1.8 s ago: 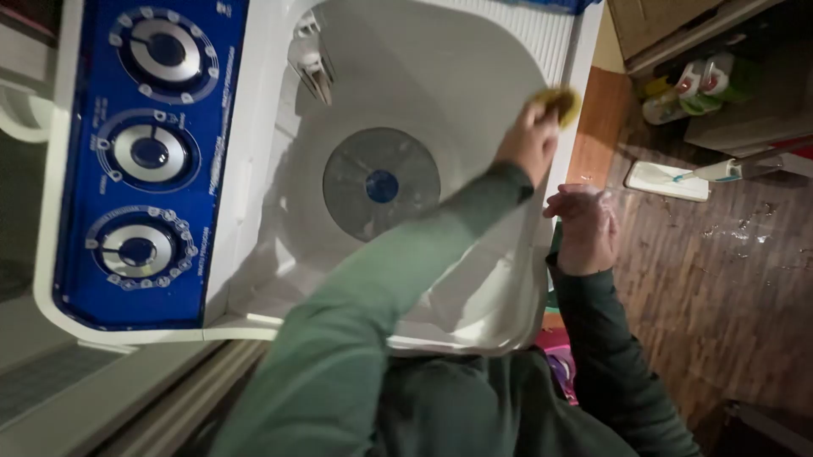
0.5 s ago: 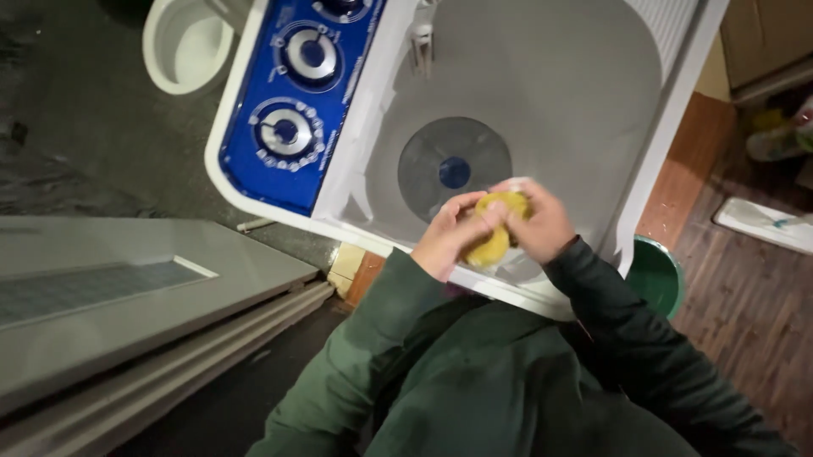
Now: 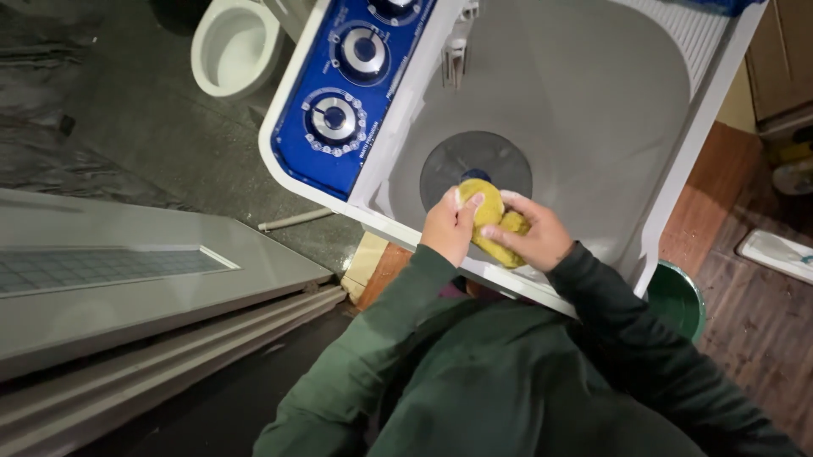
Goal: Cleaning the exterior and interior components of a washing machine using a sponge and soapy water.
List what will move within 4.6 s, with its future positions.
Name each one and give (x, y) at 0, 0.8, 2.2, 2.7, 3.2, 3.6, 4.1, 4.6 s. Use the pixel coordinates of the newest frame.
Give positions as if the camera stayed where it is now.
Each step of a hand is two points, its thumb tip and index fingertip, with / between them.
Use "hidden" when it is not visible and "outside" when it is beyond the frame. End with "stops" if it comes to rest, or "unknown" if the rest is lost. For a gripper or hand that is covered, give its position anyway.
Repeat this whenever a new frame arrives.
yellow sponge: (492, 221) (331, 182) (295, 100) outside outside (437, 155) (421, 158) (475, 1)
left hand: (477, 197)/(471, 197) (334, 233)/(328, 221) (373, 158)/(309, 133) (374, 155)/(316, 130) (373, 158)/(309, 131) (376, 155)/(314, 130) (378, 154)/(314, 132) (377, 161)/(324, 138)
right hand: (488, 231)/(488, 201) (350, 215)/(327, 171) (327, 102)/(297, 100) outside outside (434, 141)/(430, 149) (425, 117)/(408, 124) (465, 22)/(470, 3)

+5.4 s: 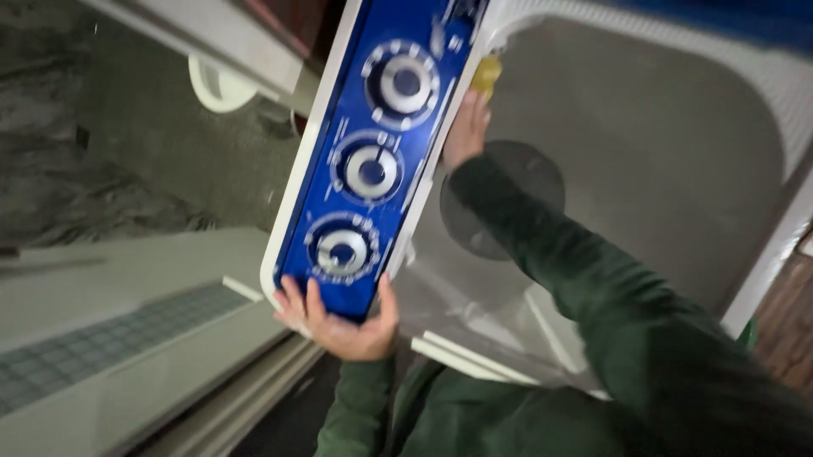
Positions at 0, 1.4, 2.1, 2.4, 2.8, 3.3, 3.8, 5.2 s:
yellow sponge: (485, 79) (448, 188) (453, 324) (417, 300) (517, 359) (575, 396) (502, 364) (530, 379)
left hand: (380, 277)/(306, 279) (345, 304)/(317, 291) (342, 305)/(328, 289) (342, 306)/(332, 289) (337, 309)/(326, 292) (337, 309)/(329, 290) (372, 306)/(345, 290) (359, 358)/(365, 344)
right hand: (471, 96)/(469, 83) (436, 162)/(437, 159) (450, 322)/(454, 319) (428, 312)/(432, 318) (507, 362)/(492, 342) (563, 393)/(562, 395) (505, 372)/(500, 362) (530, 422)/(508, 388)

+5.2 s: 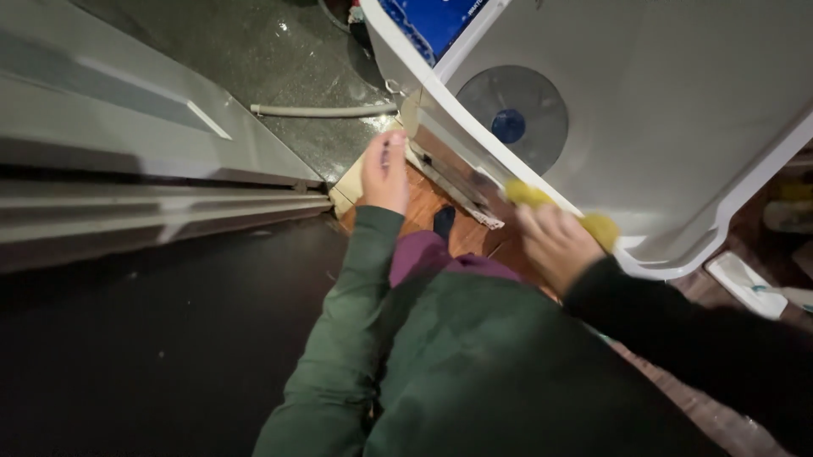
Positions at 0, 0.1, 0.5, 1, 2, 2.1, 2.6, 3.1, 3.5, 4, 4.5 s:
yellow sponge: (559, 213) (577, 230) (482, 136) (520, 164) (756, 273) (674, 225) (712, 209) (779, 158) (669, 219) (618, 259) (584, 260)
left hand: (397, 143)/(403, 137) (412, 151)/(420, 147) (413, 164)/(418, 159) (450, 177)/(455, 175) (659, 284)/(656, 266) (656, 277)/(657, 258) (682, 271)/(673, 261) (720, 246)/(717, 218) (732, 246)/(734, 211) (719, 290)/(734, 283) (605, 262)/(604, 249)
right hand: (543, 255)/(530, 223) (553, 259)/(544, 230) (467, 178)/(464, 157) (500, 202)/(486, 171) (753, 292)/(769, 270) (669, 253)/(664, 235) (705, 236)/(717, 210) (772, 180)/(804, 152) (682, 218)/(686, 197) (628, 252)/(616, 252) (578, 267)/(587, 260)

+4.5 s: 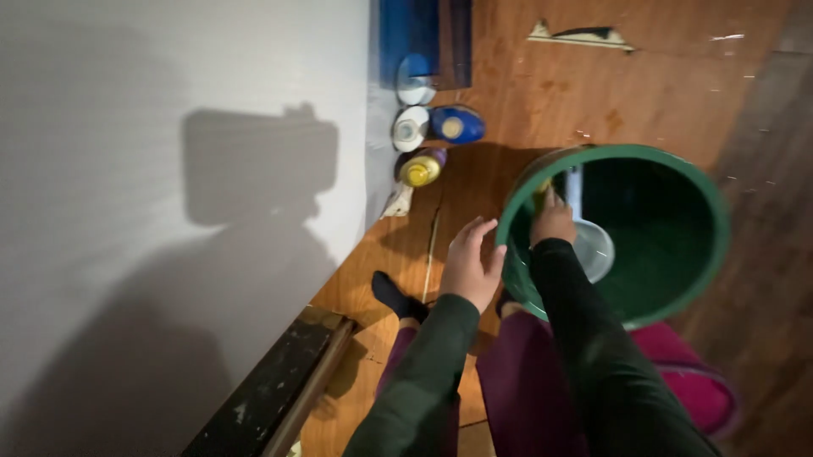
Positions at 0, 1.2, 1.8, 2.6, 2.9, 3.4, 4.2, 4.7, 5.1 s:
yellow sponge: (545, 192) (145, 190) (234, 225) outside outside outside (119, 364) (161, 313) (3, 307)
left hand: (501, 247)/(490, 220) outside outside unknown
right hand: (539, 209)/(551, 187) (104, 244)/(170, 149) (195, 249)/(240, 191) outside outside outside (181, 433)/(156, 394) (181, 321)/(148, 310) (85, 359)/(54, 328)

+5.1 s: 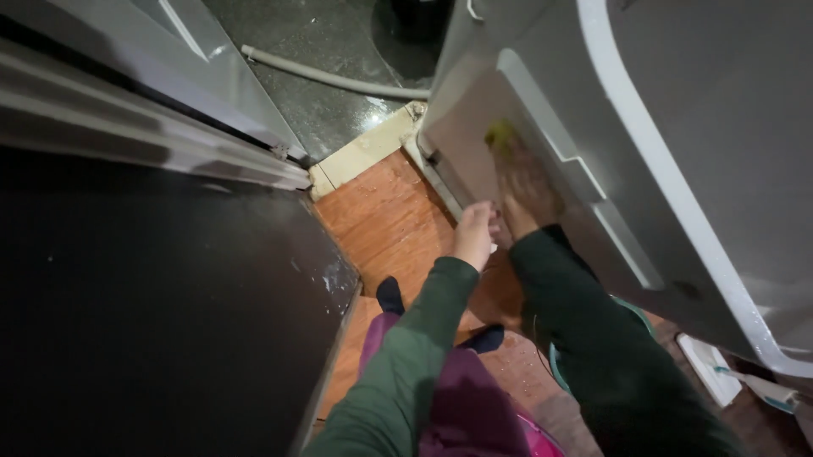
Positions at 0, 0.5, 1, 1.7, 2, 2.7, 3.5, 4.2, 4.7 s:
yellow sponge: (504, 142) (636, 278) (690, 339) (727, 278) (604, 12) (541, 14) outside outside outside
left hand: (486, 210)/(496, 209) (505, 244)/(512, 242) (516, 254)/(524, 251) (558, 189)/(570, 195) (525, 136)/(520, 126) (492, 116)/(489, 105) (482, 4)/outside outside outside
right hand: (507, 202)/(507, 174) (621, 315)/(604, 281) (669, 346)/(648, 308) (700, 306)/(748, 235) (572, 85)/outside (525, 93)/(523, 31) outside outside outside

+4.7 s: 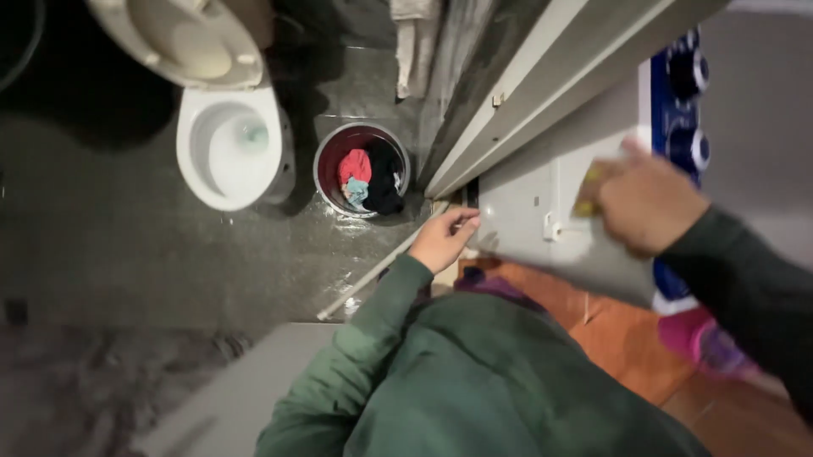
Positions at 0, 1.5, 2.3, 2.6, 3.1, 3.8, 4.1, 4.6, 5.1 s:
yellow sponge: (592, 190) (110, 23) (235, 42) (260, 63) (279, 123) (289, 105) (283, 108) (269, 88) (143, 49)
green soap packet: hidden outside (221, 13) (263, 53) (327, 108) (291, 130) (282, 136) (276, 130) (228, 24)
left hand: (476, 225)/(476, 217) (102, 12)/outside (234, 66)/(240, 56) (263, 96)/(266, 84) (288, 124)/(301, 105) (293, 104)/(309, 86) (290, 101)/(304, 102) (277, 82)/(280, 72) (129, 30)/(152, 39)
right hand: (607, 209)/(578, 199) outside (223, 34)/outside (238, 65)/(254, 39) (338, 73)/(334, 94) (305, 113)/(309, 119) (291, 104)/(287, 123) (281, 90)/(281, 111) (235, 1)/outside

